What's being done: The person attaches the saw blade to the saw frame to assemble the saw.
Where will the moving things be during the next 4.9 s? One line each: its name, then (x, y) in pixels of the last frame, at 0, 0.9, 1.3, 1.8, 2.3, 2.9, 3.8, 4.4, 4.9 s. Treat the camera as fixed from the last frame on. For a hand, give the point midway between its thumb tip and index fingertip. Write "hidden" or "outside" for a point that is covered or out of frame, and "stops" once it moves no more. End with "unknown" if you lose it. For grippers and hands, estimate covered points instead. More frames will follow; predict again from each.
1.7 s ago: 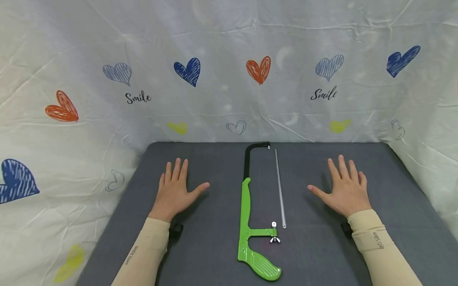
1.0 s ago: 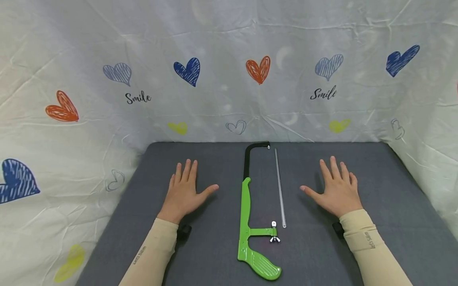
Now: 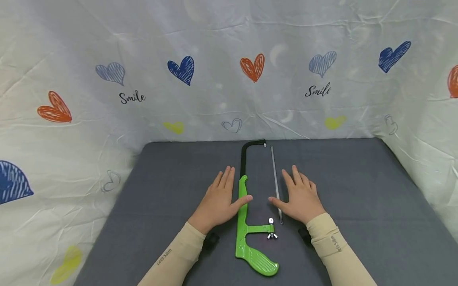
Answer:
left hand: (227, 180) (237, 188) (233, 193) (233, 196) stops
right hand: (263, 183) (257, 188) (260, 197) (265, 202) (266, 203) (266, 204) (266, 201) (264, 201) (263, 197)

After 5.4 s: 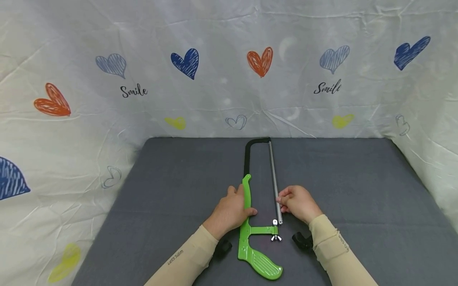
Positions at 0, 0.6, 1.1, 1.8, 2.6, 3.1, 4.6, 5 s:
right hand: (263, 198) (262, 198) (262, 198) (262, 195) (260, 195) (260, 196) (262, 224) (263, 226)

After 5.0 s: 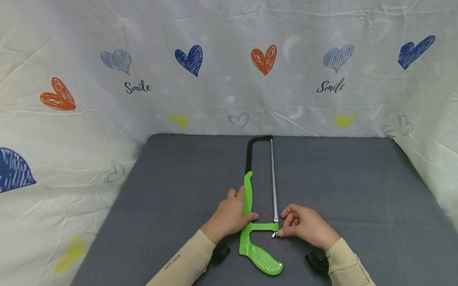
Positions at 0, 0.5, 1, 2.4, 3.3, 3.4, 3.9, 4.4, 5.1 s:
right hand: (264, 223) (264, 225) (263, 233) (265, 231) (263, 236) (261, 236) (263, 232) stops

